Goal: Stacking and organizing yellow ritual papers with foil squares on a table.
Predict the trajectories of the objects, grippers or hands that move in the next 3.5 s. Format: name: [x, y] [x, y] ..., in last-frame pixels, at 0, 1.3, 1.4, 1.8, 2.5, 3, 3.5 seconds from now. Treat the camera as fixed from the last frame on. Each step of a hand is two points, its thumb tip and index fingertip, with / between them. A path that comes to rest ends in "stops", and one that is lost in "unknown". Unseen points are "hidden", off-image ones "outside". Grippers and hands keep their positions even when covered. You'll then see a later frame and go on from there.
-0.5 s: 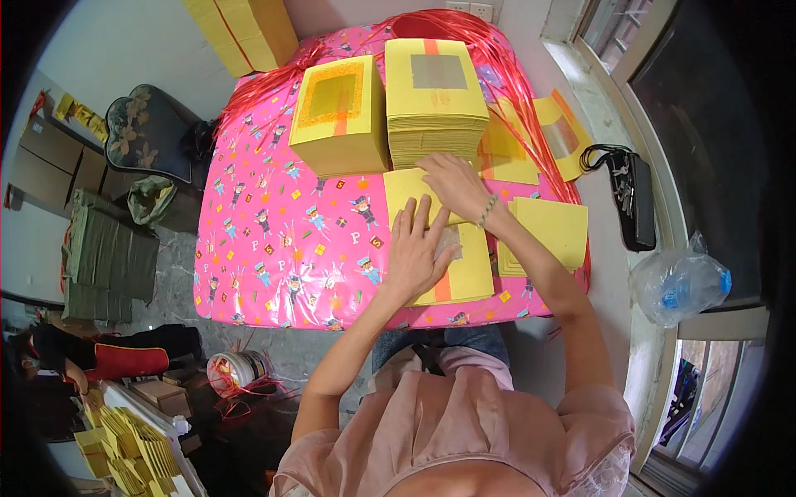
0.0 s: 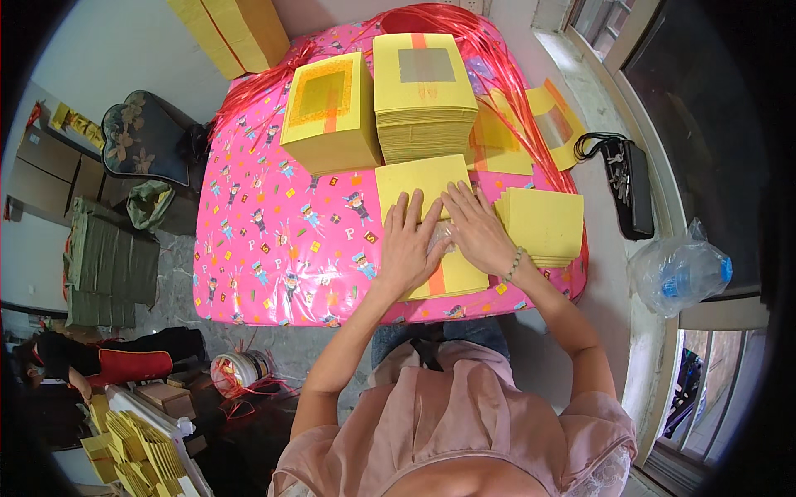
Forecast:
folded yellow ritual paper: [423, 185] [425, 185] [425, 184] [418, 193] [447, 216] [472, 219] [538, 216]
right hand: [452, 229]/[447, 195] [444, 219]/[443, 197] [444, 218]/[444, 198] [447, 235]/[446, 214] [498, 235]/[496, 224] [518, 238]/[518, 225] [566, 233]/[566, 228]

